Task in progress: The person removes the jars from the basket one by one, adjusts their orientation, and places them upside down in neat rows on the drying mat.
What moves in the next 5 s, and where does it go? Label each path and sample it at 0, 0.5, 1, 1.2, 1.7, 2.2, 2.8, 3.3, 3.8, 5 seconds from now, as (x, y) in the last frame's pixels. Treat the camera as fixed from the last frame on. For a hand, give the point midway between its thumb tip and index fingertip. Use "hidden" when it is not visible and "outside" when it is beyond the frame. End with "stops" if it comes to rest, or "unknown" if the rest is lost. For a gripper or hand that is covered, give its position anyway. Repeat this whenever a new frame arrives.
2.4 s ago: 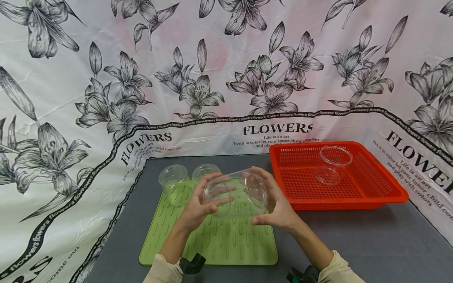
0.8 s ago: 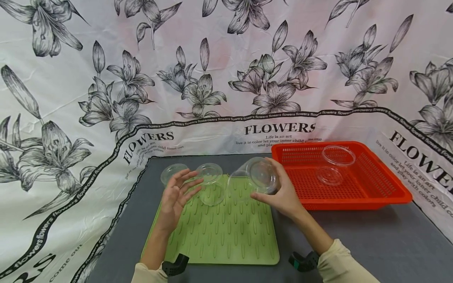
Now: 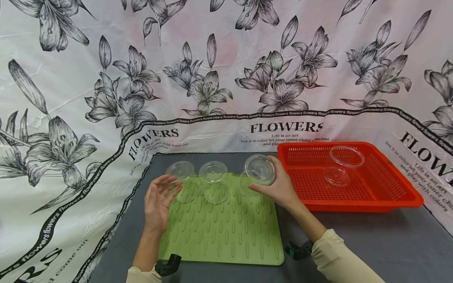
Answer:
left hand: (168, 180) (157, 183) (163, 192) (166, 194) stops
right hand: (262, 170) (257, 172) (256, 174) (255, 173) (254, 172) (254, 172) (255, 170) (259, 166) (267, 159) (309, 152)

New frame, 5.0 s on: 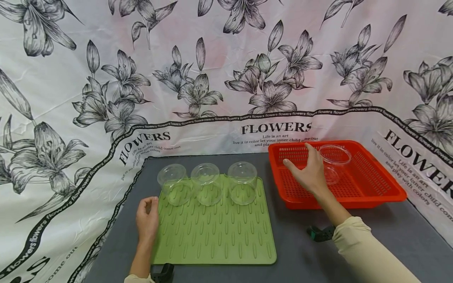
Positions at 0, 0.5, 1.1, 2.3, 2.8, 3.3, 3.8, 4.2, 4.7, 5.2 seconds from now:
clear plastic jar: (332, 164) (332, 164) (332, 164) (330, 163) (330, 163) (333, 164) (333, 162) (328, 153) (317, 148) (309, 148)
left hand: (161, 197) (162, 196) (163, 197) (162, 199) (161, 197) (162, 196) (159, 194) (158, 187) (164, 180) (172, 177)
right hand: (298, 151) (318, 149) (335, 149) (340, 152) (338, 153) (342, 152) (338, 149) (335, 142) (323, 137) (315, 136)

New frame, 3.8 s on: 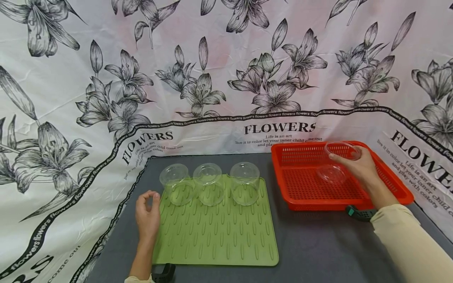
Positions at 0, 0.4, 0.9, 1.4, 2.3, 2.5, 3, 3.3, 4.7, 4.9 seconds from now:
clear plastic jar: (338, 163) (333, 154) (321, 148) (313, 149) (300, 153) (297, 153) (287, 156) (279, 160) (248, 185) (246, 188)
left hand: (161, 193) (161, 187) (167, 180) (174, 177) (183, 174) (185, 174) (200, 174) (213, 173) (243, 185) (245, 189)
right hand: (343, 150) (340, 143) (328, 138) (320, 136) (309, 139) (305, 140) (292, 144) (284, 146) (253, 182) (251, 186)

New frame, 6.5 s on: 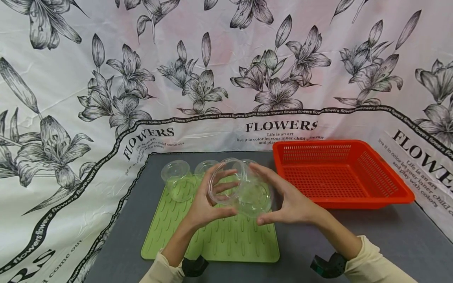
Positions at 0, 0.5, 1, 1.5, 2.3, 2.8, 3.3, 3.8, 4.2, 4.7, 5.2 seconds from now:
clear plastic jar: (241, 189) (241, 188) (243, 189) (244, 194) (247, 200) (241, 198) (235, 191) (235, 191) (237, 191) (237, 191) (241, 190)
left hand: (233, 183) (231, 182) (228, 181) (235, 185) (243, 198) (236, 194) (229, 188) (229, 188) (228, 188) (226, 189) (202, 180)

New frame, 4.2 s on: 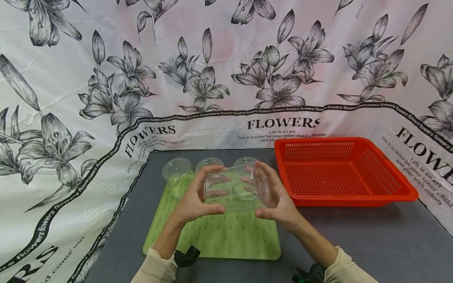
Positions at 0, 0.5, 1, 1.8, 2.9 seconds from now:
clear plastic jar: (238, 189) (238, 189) (242, 188) (241, 195) (251, 213)
left hand: (229, 186) (227, 187) (203, 178) (165, 178) (165, 191)
right hand: (258, 184) (254, 183) (254, 183) (249, 190) (253, 204)

